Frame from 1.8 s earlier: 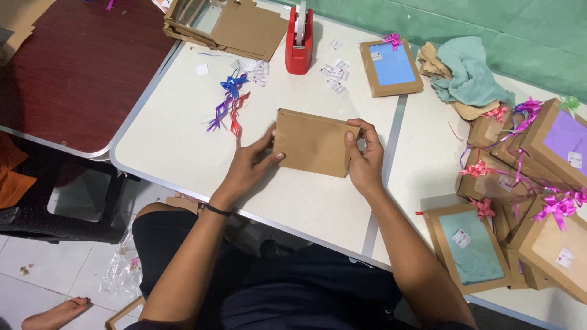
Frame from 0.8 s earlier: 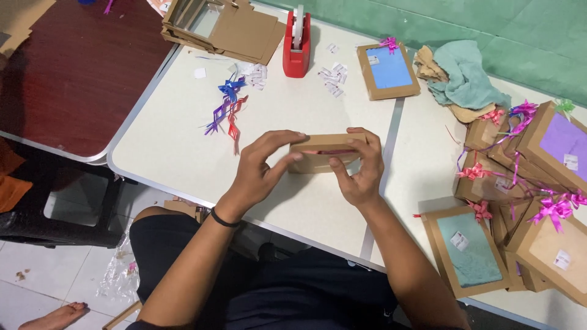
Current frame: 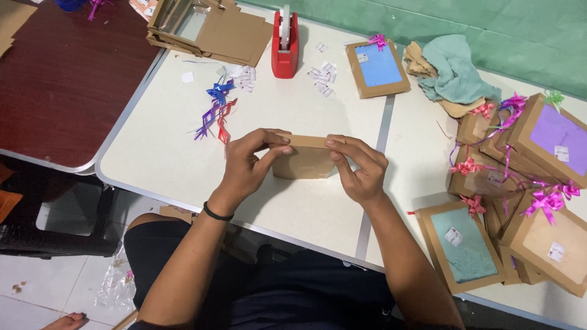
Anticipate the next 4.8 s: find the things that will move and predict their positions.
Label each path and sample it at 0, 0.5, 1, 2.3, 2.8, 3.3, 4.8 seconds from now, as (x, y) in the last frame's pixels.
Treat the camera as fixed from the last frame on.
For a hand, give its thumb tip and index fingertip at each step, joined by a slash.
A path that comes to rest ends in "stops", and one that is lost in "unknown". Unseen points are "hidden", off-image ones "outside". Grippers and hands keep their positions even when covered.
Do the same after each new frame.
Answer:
brown cardboard box with pink window: (307, 156) (308, 155) (306, 159) (268, 139) (267, 141) (264, 143) (262, 143)
left hand: (290, 148)/(286, 143) (292, 144)/(298, 137) (300, 162)/(299, 144) (292, 177)/(292, 166) (289, 174)/(293, 169) (287, 176)/(291, 171) (282, 173)/(285, 171)
right hand: (333, 147)/(326, 143) (331, 148)/(329, 141) (329, 149)/(329, 143) (298, 174)/(296, 170) (299, 144)/(294, 127) (287, 32)/(290, 47) (280, 59)/(289, 61)

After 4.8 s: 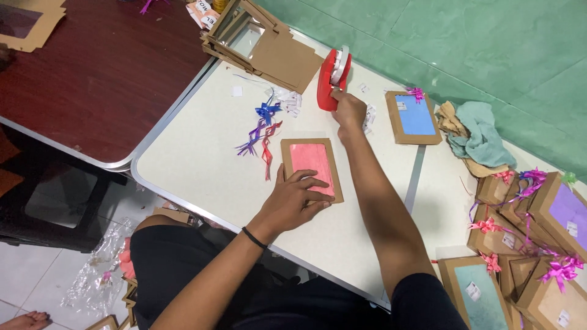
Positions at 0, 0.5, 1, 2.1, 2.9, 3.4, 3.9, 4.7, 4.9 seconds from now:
brown cardboard box with pink window: (311, 171) (311, 170) (311, 168) (308, 153) (332, 166) (328, 167) (335, 169) (358, 180) (355, 183)
piece of clear tape: hidden (335, 90) (334, 107) (361, 177) (362, 175) (366, 171) (375, 166) hidden hidden
left hand: (328, 204)/(329, 201) (327, 205)/(330, 202) (329, 205)/(329, 201) (317, 192)/(302, 168) (332, 210)/(342, 192) (312, 206)/(328, 206) (313, 196)/(337, 203) (326, 179)/(336, 174) (322, 175)/(329, 169)
right hand: (331, 91)/(336, 94) (331, 91)/(338, 92) (334, 106)/(333, 107) (363, 177)/(362, 172) (363, 178)/(361, 173) (367, 176)/(364, 172) (375, 174)/(372, 170) (392, 175)/(400, 162) (378, 175)/(396, 164)

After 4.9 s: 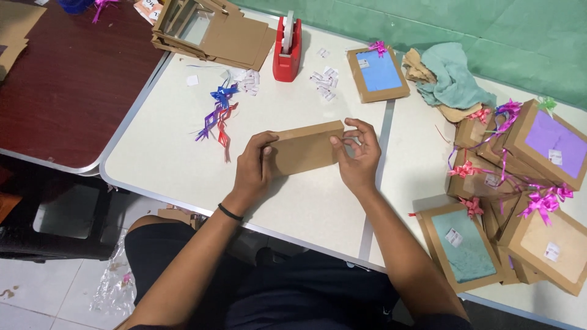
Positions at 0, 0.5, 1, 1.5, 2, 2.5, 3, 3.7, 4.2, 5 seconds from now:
brown cardboard box with pink window: (305, 148) (310, 152) (309, 148) (311, 145) (330, 147) (330, 147) (327, 146) (305, 131) (303, 130) (308, 132)
piece of clear tape: hidden hidden hidden hidden hidden hidden hidden (293, 161) (301, 157) (319, 149)
left hand: (266, 145)/(274, 138) (291, 154)/(280, 133) (291, 154)/(267, 131) (294, 158)/(275, 144) (299, 167)/(294, 159) (301, 168)/(297, 147) (298, 162)/(298, 149) (291, 162)/(293, 148) (295, 163)/(293, 150) (323, 174)/(316, 146)
right hand: (332, 137)/(348, 123) (334, 136)/(357, 120) (331, 139)/(346, 130) (335, 136)/(350, 130) (312, 147)/(329, 138) (308, 151)/(320, 146) (309, 154)/(315, 151) (299, 165)/(296, 160) (306, 160)/(303, 155) (319, 157)/(326, 140)

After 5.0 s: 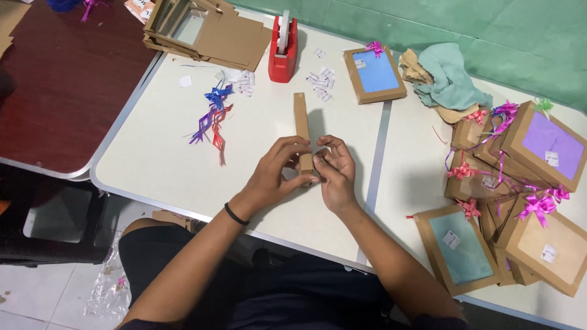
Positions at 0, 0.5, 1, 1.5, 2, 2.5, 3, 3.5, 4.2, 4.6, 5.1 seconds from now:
brown cardboard box with pink window: (303, 134) (301, 131) (303, 131) (313, 134) (315, 137) (327, 137) (331, 137) (330, 135) (336, 137) stops
piece of clear tape: (314, 151) (313, 147) (311, 149) (301, 164) (299, 164) (301, 163) (303, 162) (305, 159) (308, 162) stops
left hand: (318, 178)/(311, 149) (323, 171)/(308, 145) (296, 169)/(305, 132) (300, 161)/(297, 147) (296, 169)/(294, 156) (305, 161)/(301, 141) (299, 157)/(298, 140) (301, 157)/(298, 149) (310, 160)/(303, 160) (310, 162)/(305, 155) (311, 163)/(310, 157)
right hand: (314, 159)/(322, 142) (316, 150)/(319, 142) (316, 151)/(312, 147) (308, 163)/(304, 159) (304, 164)/(299, 161) (299, 173)/(303, 146) (306, 164)/(323, 152) (308, 161)/(327, 145) (312, 164)/(333, 142) stops

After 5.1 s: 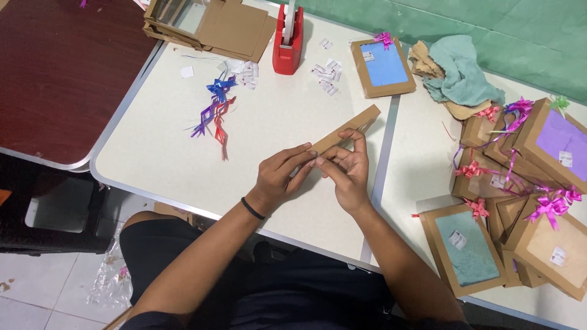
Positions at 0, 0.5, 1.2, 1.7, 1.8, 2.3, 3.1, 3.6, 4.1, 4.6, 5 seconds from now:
brown cardboard box with pink window: (345, 133) (341, 131) (342, 133) (342, 131) (342, 132) (345, 132) (316, 132) (316, 130) (312, 111) (323, 129) (332, 126)
left hand: (317, 160)/(315, 154) (310, 154)/(311, 149) (304, 153)/(309, 149) (323, 168)/(309, 138) (319, 166)/(301, 131) (312, 157)/(309, 135) (302, 149)/(301, 137) (295, 144)/(306, 135) (287, 132)/(294, 129) (295, 137)/(291, 118) (296, 137)/(294, 122)
right hand: (319, 159)/(340, 134) (316, 157)/(333, 133) (311, 157)/(320, 135) (317, 149)/(315, 141) (319, 148)/(316, 140) (316, 149)/(324, 131) (335, 142)/(333, 135) (335, 143)/(337, 134) (334, 140)/(331, 148) (354, 128)/(387, 110) (363, 121)/(369, 113)

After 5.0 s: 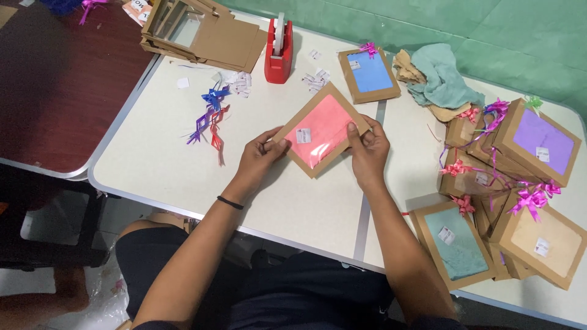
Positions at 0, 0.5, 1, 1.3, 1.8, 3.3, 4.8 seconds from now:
brown cardboard box with pink window: (322, 129) (294, 147) (300, 162) (301, 163) (304, 156) (293, 144) (304, 162)
left hand: (288, 141)/(286, 127) (248, 128)/(260, 116) (258, 152)/(268, 145) (262, 145)/(272, 144) (274, 143)/(282, 135) (257, 126)/(260, 118) (272, 134)/(278, 131)
right hand: (352, 124)/(357, 116) (335, 138)/(340, 123) (322, 158)/(328, 148) (323, 149)/(328, 151) (316, 150)/(323, 139) (332, 143)/(335, 122) (332, 136)/(326, 139)

